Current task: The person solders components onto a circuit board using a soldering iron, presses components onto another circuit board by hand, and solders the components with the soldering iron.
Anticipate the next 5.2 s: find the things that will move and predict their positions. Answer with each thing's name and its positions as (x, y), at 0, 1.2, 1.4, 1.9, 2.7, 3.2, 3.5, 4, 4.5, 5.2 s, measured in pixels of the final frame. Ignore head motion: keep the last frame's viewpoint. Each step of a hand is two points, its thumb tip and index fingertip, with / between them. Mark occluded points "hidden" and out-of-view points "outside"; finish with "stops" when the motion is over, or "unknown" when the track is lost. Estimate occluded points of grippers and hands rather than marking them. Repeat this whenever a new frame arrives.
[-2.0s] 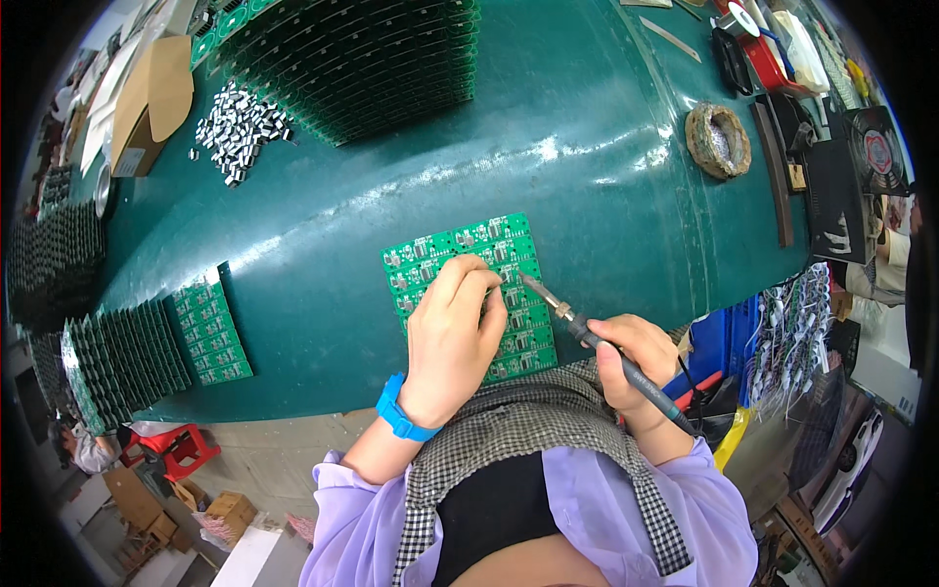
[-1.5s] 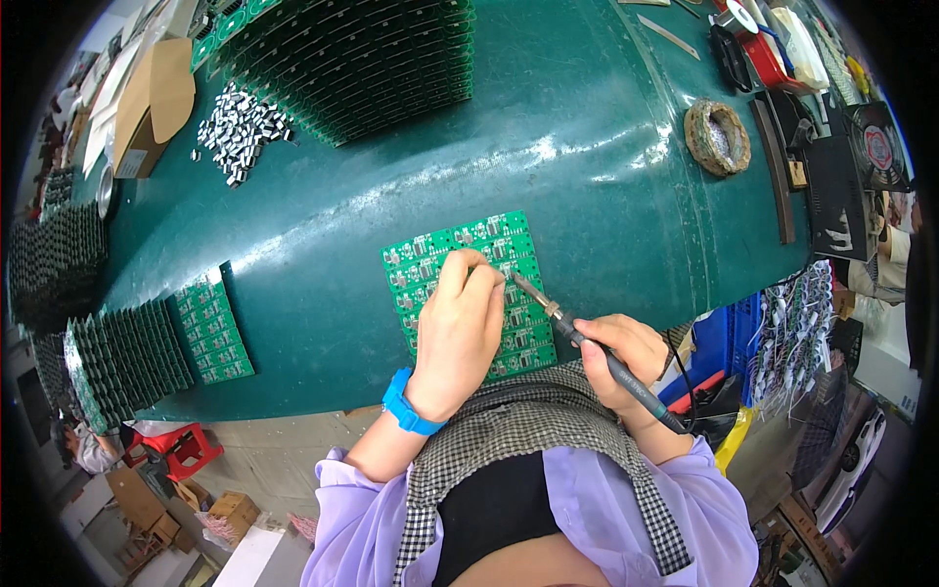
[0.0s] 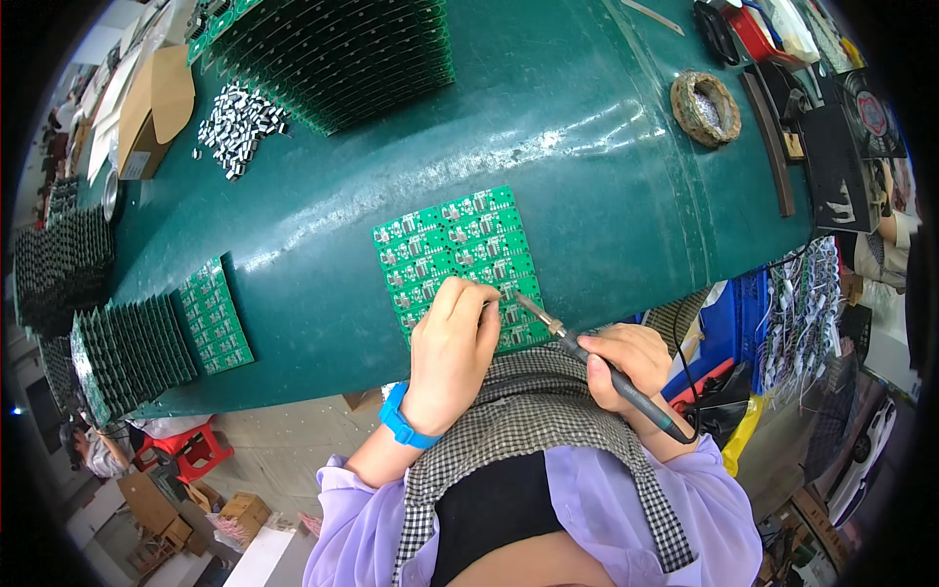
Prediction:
soldering iron: (599, 365) (612, 368) (608, 383) (596, 387) (599, 399) (611, 405) (613, 357) (540, 296) (520, 283) (532, 303)
thin solder wire: (502, 295) (502, 319) (504, 319) (510, 314) (510, 329) hidden hidden hidden hidden (428, 250)
left hand: (492, 305)/(492, 297) (493, 325)/(491, 319) (496, 324)/(494, 320) (500, 324)/(500, 318) (502, 336)/(502, 334) (494, 343)/(487, 343) (403, 332)/(401, 329) (397, 259)/(390, 253) (408, 249)/(400, 247) (420, 266)/(412, 257)
right hand: (586, 353)/(585, 338) (596, 364)/(600, 340) (591, 372)/(592, 354) (581, 373)/(583, 359) (586, 386)/(586, 373) (599, 396)/(601, 381) (593, 378)/(614, 343) (531, 294)/(528, 272) (506, 273)/(500, 254) (517, 297)/(516, 277)

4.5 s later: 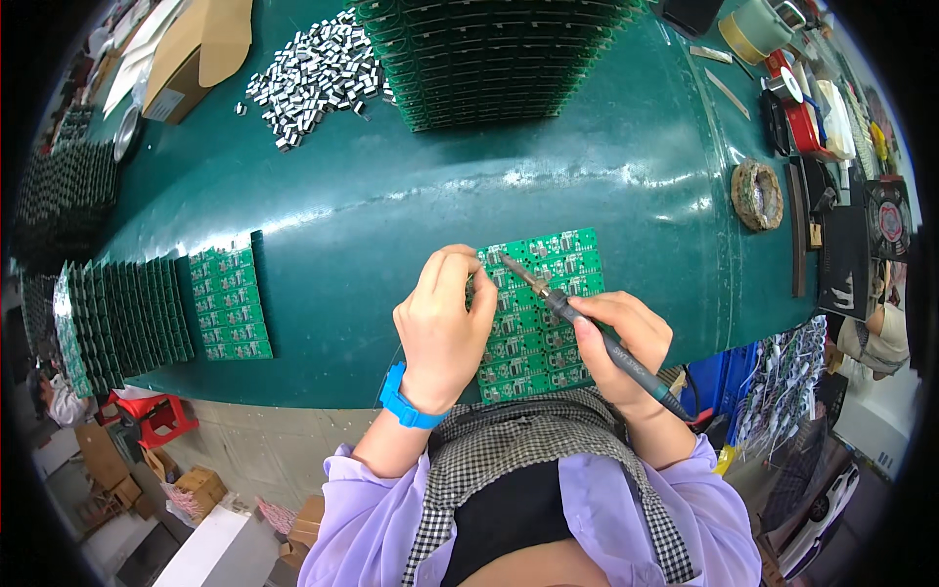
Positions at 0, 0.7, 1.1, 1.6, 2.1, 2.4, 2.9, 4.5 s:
soldering iron: (591, 330) (598, 350) (592, 357) (592, 367) (597, 379) (590, 382) (599, 398) (599, 424)
thin solder wire: hidden (495, 276) (493, 281) (499, 288) (495, 304) (500, 305) (501, 325) (511, 355)
left hand: (476, 272)/(472, 270) (482, 291)/(479, 281) (479, 294)/(478, 284) (484, 297)/(486, 289) (481, 313)/(484, 306) (490, 317)/(490, 310) (489, 334)/(489, 328) (499, 359)/(497, 355)
right hand: (578, 317)/(578, 300) (583, 342)/(588, 323) (577, 345)/(579, 327) (578, 355)/(581, 339) (581, 363)/(582, 348) (578, 371)/(579, 355) (586, 385)/(587, 368) (589, 414)/(589, 401)

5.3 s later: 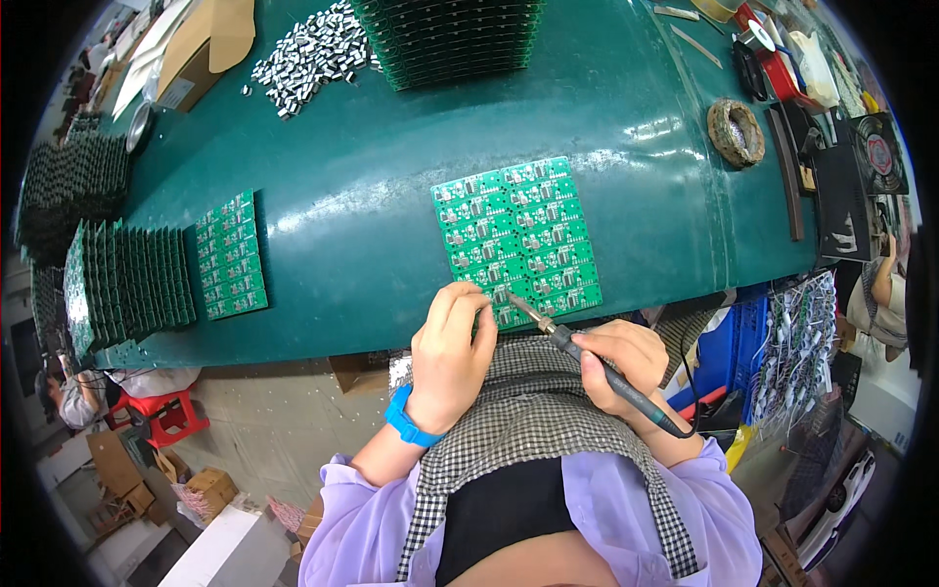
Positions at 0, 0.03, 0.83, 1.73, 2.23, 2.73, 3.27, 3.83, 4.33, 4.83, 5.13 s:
soldering iron: (594, 362) (594, 363) (597, 379) (596, 384) (592, 387) (627, 304) (598, 389) (631, 314) (600, 293) (704, 144) outside
green circuit board panel: (516, 241) (516, 241) (516, 241) (517, 242) (517, 240) (516, 240) (517, 240) (513, 236) (410, 228) (243, 238) (244, 237)
thin solder wire: (494, 299) (494, 300) (495, 309) (498, 317) (502, 317) hidden hidden hidden hidden hidden hidden
left hand: (484, 308)/(483, 302) (484, 308)/(484, 301) (485, 316)/(484, 310) (484, 328)/(485, 319) (497, 325)/(493, 320) (456, 320)/(444, 306) (467, 331)/(456, 324) (470, 325)/(456, 304) (344, 303)/(339, 278) (208, 298)/(210, 285) (212, 297)/(212, 283)
right hand: (582, 352)/(581, 337) (581, 352)/(580, 337) (588, 364)/(586, 351) (585, 371)/(583, 358) (582, 378)/(580, 365) (604, 314)/(627, 284) (594, 386)/(588, 368) (607, 328)/(628, 295) (582, 333)/(595, 264) (659, 141)/(656, 125) outside

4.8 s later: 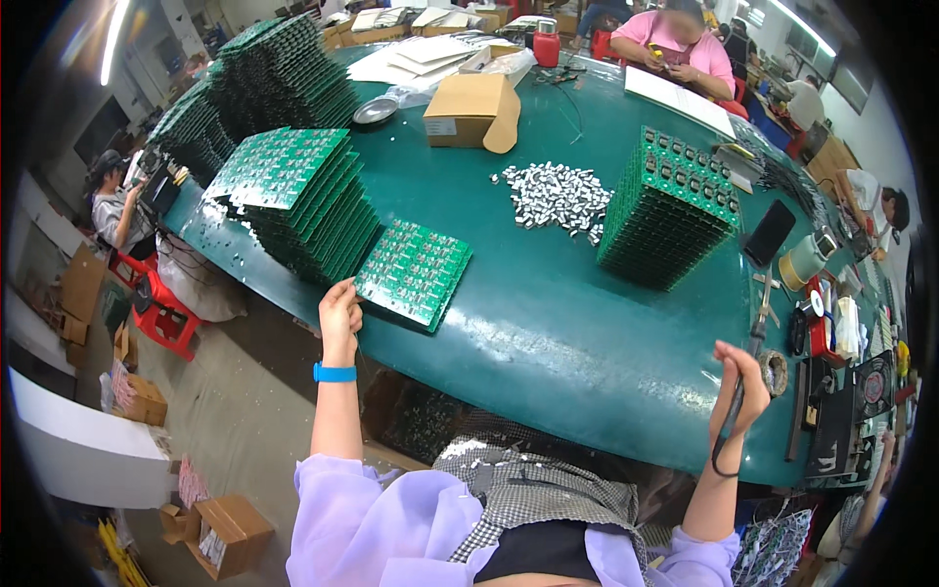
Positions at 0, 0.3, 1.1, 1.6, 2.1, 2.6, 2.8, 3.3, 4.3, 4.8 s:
soldering iron: (748, 360) (753, 241) (803, 191) (713, 458) (675, 436) (685, 431) (683, 431) (682, 435) stops
green circuit board panel: (690, 173) (690, 171) (747, 133) (646, 457) (618, 427) (630, 428) (629, 429) (619, 445) stops
left hand: (349, 283)/(354, 276) (349, 285)/(354, 277) (404, 322)/(416, 313) (581, 425)/(607, 413) (555, 407)/(574, 400) (568, 409)/(585, 403) (568, 412)/(588, 404) (557, 428)/(585, 414) (568, 430)/(600, 418) (562, 417)/(603, 402)
right hand: (727, 354)/(729, 344) (730, 239)/(738, 223) (786, 194)/(789, 179) (674, 466)/(684, 459) (653, 435)/(660, 428) (658, 433)/(664, 429) (656, 435)/(663, 430) (653, 442)/(662, 437) stops

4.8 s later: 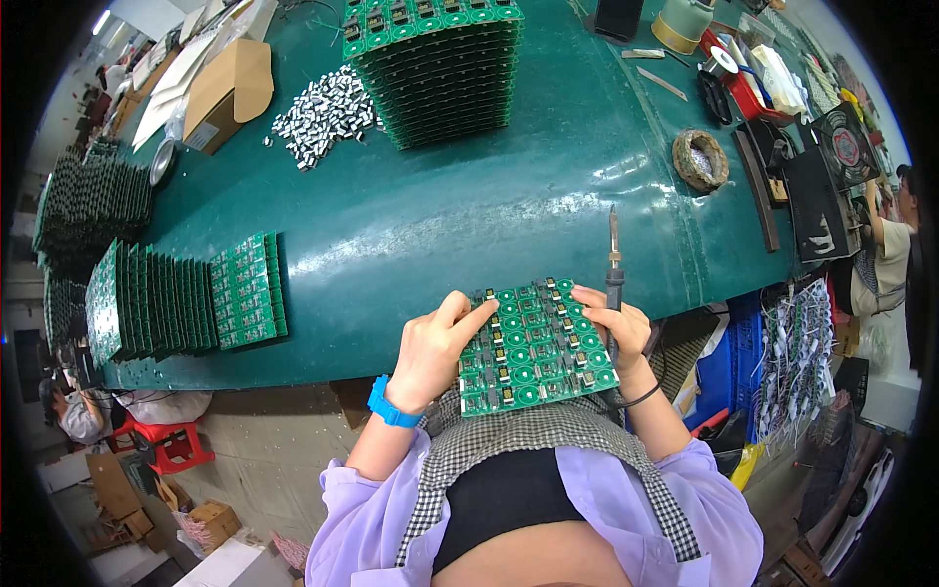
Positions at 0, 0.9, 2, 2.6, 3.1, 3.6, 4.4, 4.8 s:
green circuit board panel: (533, 346) (544, 324) stops
left hand: (460, 334)/(492, 298) (458, 329)/(473, 307) (469, 340)/(503, 319) (481, 338)/(487, 310) (484, 346)/(490, 324) (482, 354)/(507, 330) (480, 367)/(503, 350) (464, 333)/(498, 298)

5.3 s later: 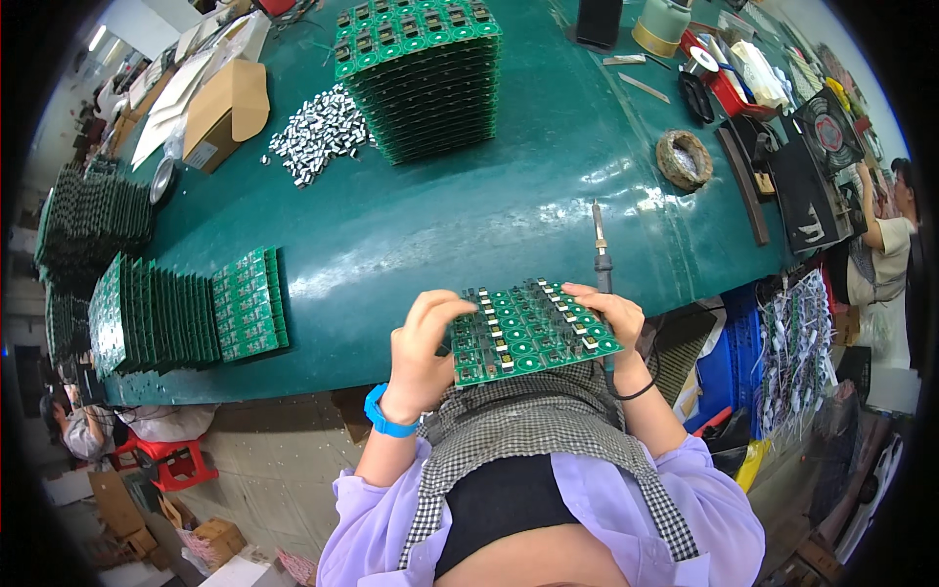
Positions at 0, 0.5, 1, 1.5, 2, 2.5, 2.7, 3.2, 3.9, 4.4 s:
soldering iron: (605, 283) (588, 293) (599, 295) (595, 300) (604, 302) (607, 302) (602, 306) (599, 301) (587, 297) (582, 292)
green circuit board panel: (530, 332) (502, 331) stops
left hand: (460, 337)/(471, 309) (439, 333)/(437, 325) (438, 336)/(438, 328) stops
right hand: (574, 304)/(576, 297) (561, 306)/(564, 300) (564, 317)/(569, 302) (565, 329)/(565, 308) (570, 332)/(569, 314) (563, 333)/(573, 307) (568, 333)/(569, 314) (569, 325)/(570, 302) (559, 314)/(556, 294) (551, 314)/(552, 284)

